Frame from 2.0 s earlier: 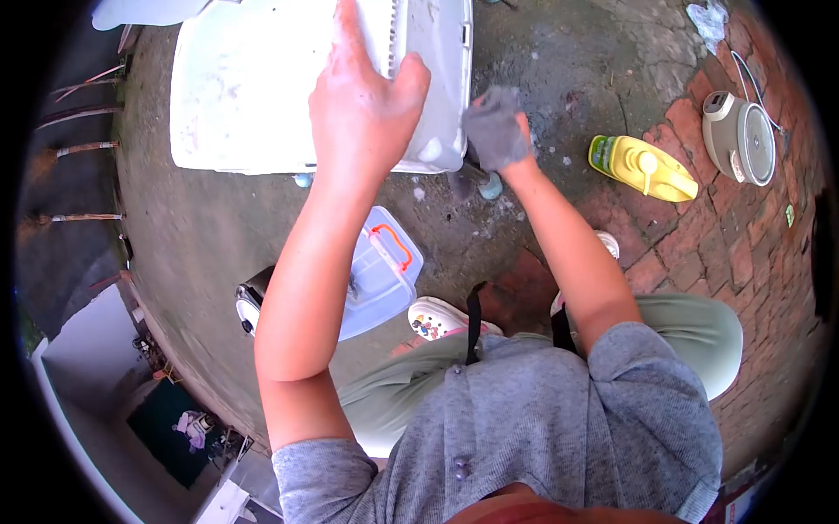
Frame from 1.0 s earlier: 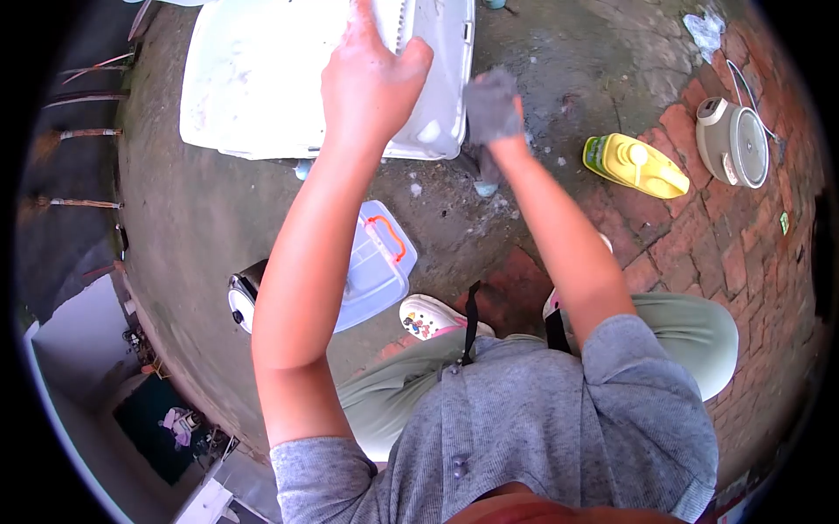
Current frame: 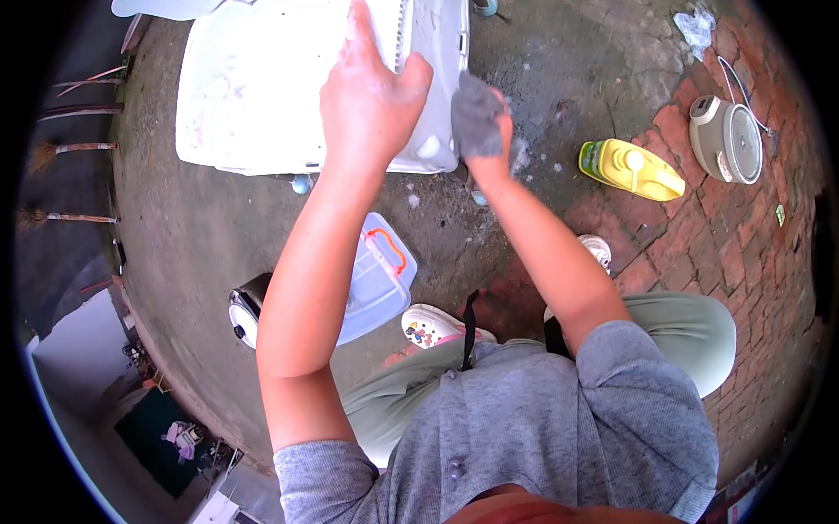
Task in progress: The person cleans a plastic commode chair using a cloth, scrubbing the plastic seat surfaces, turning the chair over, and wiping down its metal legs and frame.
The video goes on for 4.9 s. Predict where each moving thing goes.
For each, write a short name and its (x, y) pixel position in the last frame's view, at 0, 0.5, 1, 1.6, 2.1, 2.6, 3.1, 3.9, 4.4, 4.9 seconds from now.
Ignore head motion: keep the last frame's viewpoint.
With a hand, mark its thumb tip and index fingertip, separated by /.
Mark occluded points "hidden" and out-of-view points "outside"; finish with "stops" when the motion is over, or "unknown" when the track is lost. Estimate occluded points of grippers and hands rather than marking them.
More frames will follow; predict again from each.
white plastic commode chair: (301, 80) (301, 77) (307, 65) (312, 54) (318, 34) (326, 24) (326, 28) (335, 5) outside outside
gray cleaning cloth: (476, 118) (487, 85) (481, 102) (482, 39) (491, 45) (479, 39) (497, 54) outside (479, 16) (470, 17)
right hand: (463, 103)/(469, 87) (471, 75)/(472, 69) (463, 87)/(469, 78) (465, 32)/(472, 27) (472, 26)/(465, 26) (466, 24)/(459, 28) (489, 38)/(483, 33) outside (467, 5)/(466, 3) (463, 13)/outside

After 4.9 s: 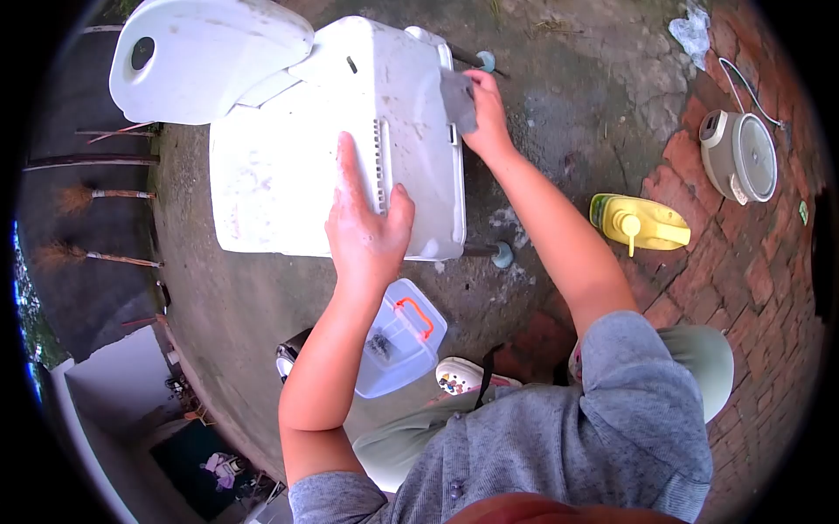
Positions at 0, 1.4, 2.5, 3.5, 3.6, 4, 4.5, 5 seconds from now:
white plastic commode chair: (321, 134) (314, 222) (324, 248) (336, 244) (336, 244) (367, 240) (372, 225) (352, 238)
gray cleaning cloth: (458, 101) (475, 252) (478, 275) (451, 284) (442, 286) (499, 257) (444, 239) (506, 248)
left hand: (394, 191)/(339, 134) (393, 189)/(344, 153) (385, 193)/(349, 164) (389, 192)/(367, 168) (392, 191)/(374, 166) (407, 278)/(413, 279) (483, 236)/(475, 221) (444, 227)/(442, 238)
right hand: (450, 98)/(452, 81) (460, 260)/(453, 239) (456, 281)/(460, 263) (457, 282)/(450, 275) (447, 282)/(440, 275) (493, 257)/(492, 246) (482, 259)/(486, 236) (521, 245)/(517, 231)

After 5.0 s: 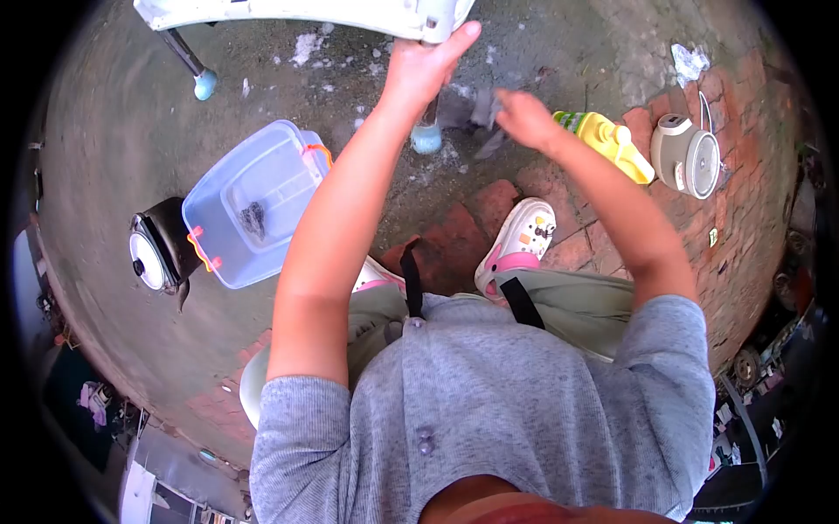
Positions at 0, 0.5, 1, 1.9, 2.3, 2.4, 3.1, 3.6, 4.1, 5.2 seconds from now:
white plastic commode chair: (328, 10) (399, 7) outside outside outside outside (460, 81) (456, 88) outside outside
gray cleaning cloth: (472, 114) (443, 133) (432, 144) (451, 145) (441, 155) (437, 152) (474, 90) (460, 134) (453, 128) (471, 133)
left hand: (477, 31)/(456, 47) (488, 3)/(468, 4) outside/(485, 3) outside outside/(494, 7) outside/(494, 7) outside outside outside outside
right hand: (493, 116)/(491, 102) (426, 141)/(445, 122) (428, 131)/(422, 108) (466, 123)/(441, 118) (445, 98)/(432, 106) (450, 102)/(436, 108) (453, 70)/(437, 76) (438, 169)/(448, 143) (420, 142)/(451, 100) (476, 141)/(476, 109)

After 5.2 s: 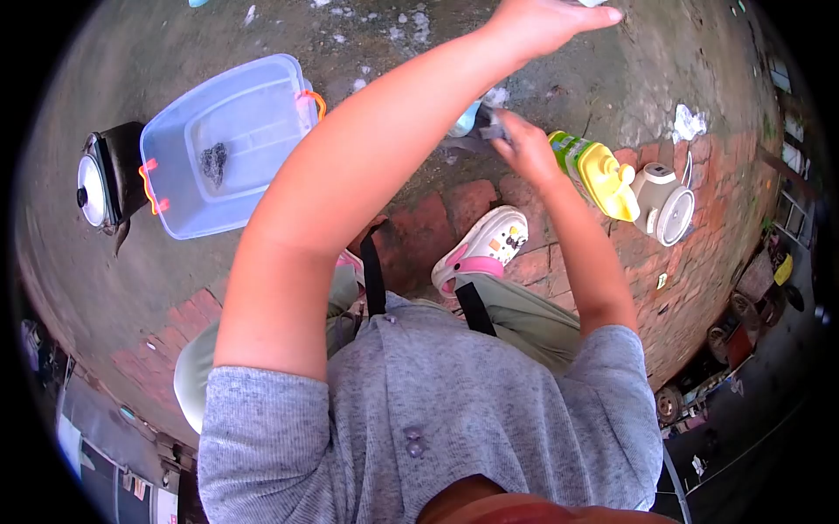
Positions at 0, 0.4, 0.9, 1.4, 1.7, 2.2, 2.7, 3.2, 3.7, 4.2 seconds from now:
white plastic commode chair: (590, 4) outside outside outside outside outside outside outside outside outside
gray cleaning cloth: (485, 128) (473, 111) (470, 127) (476, 86) (471, 80) (461, 104) (480, 104) (479, 99) (468, 105) (409, 65)
left hand: (613, 13)/outside (614, 20)/(596, 15) (604, 29)/(581, 23) (474, 118)/(456, 56) (475, 113)/(445, 72) (453, 105)/(463, 87) (466, 78)/(489, 80) (479, 95)/(481, 80) (459, 82)/(475, 85) (415, 63)/(421, 55)
right hand: (488, 137)/(498, 106) (497, 114)/(500, 95) (449, 85)/(464, 65) (480, 34)/(477, 49) outside/(497, 10) outside outside outside outside/(561, 3) outside

